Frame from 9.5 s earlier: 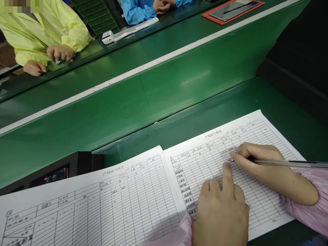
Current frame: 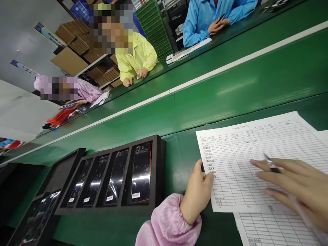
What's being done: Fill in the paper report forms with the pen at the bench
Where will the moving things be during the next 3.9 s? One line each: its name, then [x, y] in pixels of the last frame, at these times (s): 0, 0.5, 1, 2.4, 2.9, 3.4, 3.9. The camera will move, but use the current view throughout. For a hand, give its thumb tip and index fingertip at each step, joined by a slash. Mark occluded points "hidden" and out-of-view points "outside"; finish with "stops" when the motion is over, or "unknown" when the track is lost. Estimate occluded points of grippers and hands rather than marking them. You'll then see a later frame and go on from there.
pen with black grip: [287, 189] [263, 192] [265, 200] [260, 188] [263, 189] [263, 189] [269, 190]
white paper report form: [259, 165] [252, 161] [256, 161] [253, 159] [255, 160] stops
left hand: [211, 173]/[209, 160] [207, 161]/[207, 159] [210, 159]/[207, 160] [209, 161]/[208, 161] [211, 159]/[208, 161] stops
right hand: [263, 188]/[247, 175] [257, 179]/[242, 184] [264, 182]/[244, 181] [251, 184]/[241, 177] [259, 178]/[245, 178] [265, 177]/[245, 174] [264, 178]/[250, 176]

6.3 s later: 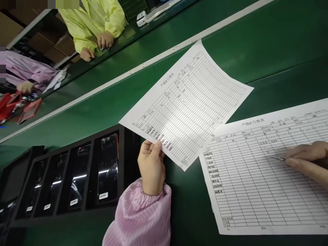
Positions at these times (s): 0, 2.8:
white paper report form: [186, 106] [234, 145]
left hand: [162, 139]/[156, 140] [185, 153]/[183, 146]

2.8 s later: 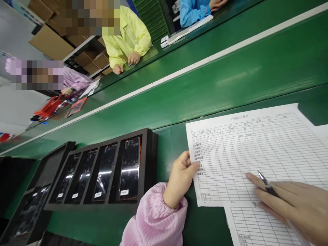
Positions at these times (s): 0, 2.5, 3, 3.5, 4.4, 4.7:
pen with black grip: hidden [284, 213] [262, 204] [260, 198] stops

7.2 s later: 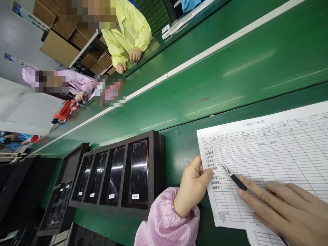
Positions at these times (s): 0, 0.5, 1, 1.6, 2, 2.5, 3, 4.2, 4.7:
pen with black grip: [256, 205] [257, 205] [268, 205] [272, 207] [273, 207] [273, 207] [268, 205] [256, 205] [259, 207]
white paper report form: [272, 169] [272, 170] [280, 170] [281, 171] [283, 171] [284, 171] [278, 168] [273, 170] [279, 169]
right hand: [280, 218]/[238, 194] [285, 215]/[238, 193] [287, 204]/[246, 184] [289, 205]/[250, 186] [287, 205]/[249, 186] [290, 204]/[252, 187] [283, 207]/[250, 190] [289, 220]/[239, 194] [293, 222]/[241, 193]

